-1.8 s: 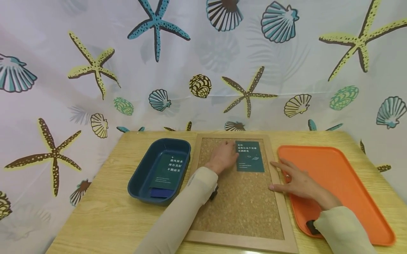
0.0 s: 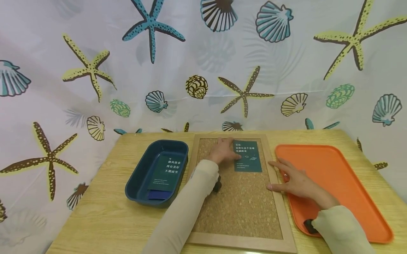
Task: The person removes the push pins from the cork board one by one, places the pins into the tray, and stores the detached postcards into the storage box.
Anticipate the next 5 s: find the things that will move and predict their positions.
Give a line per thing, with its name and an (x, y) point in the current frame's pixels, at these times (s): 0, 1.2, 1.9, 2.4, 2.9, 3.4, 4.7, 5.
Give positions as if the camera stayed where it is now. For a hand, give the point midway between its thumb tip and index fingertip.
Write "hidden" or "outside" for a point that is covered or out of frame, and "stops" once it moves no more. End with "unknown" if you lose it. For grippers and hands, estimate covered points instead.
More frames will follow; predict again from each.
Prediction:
dark teal postcard with white text and planet drawing: (247, 156) (247, 152) (245, 153) (239, 156) (235, 160) (225, 160) (202, 163) (196, 164)
left hand: (237, 146) (237, 140) (235, 140) (229, 142) (225, 144) (215, 145) (193, 149) (188, 150)

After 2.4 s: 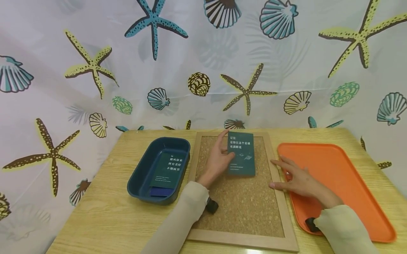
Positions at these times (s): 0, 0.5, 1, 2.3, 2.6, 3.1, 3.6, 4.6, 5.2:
dark teal postcard with white text and planet drawing: (241, 155) (238, 158) (227, 158) (204, 161) (198, 162) (192, 161) (182, 161) (162, 164) (163, 165)
left hand: (231, 140) (227, 142) (217, 143) (195, 147) (190, 148) (183, 148) (174, 150) (154, 154) (155, 155)

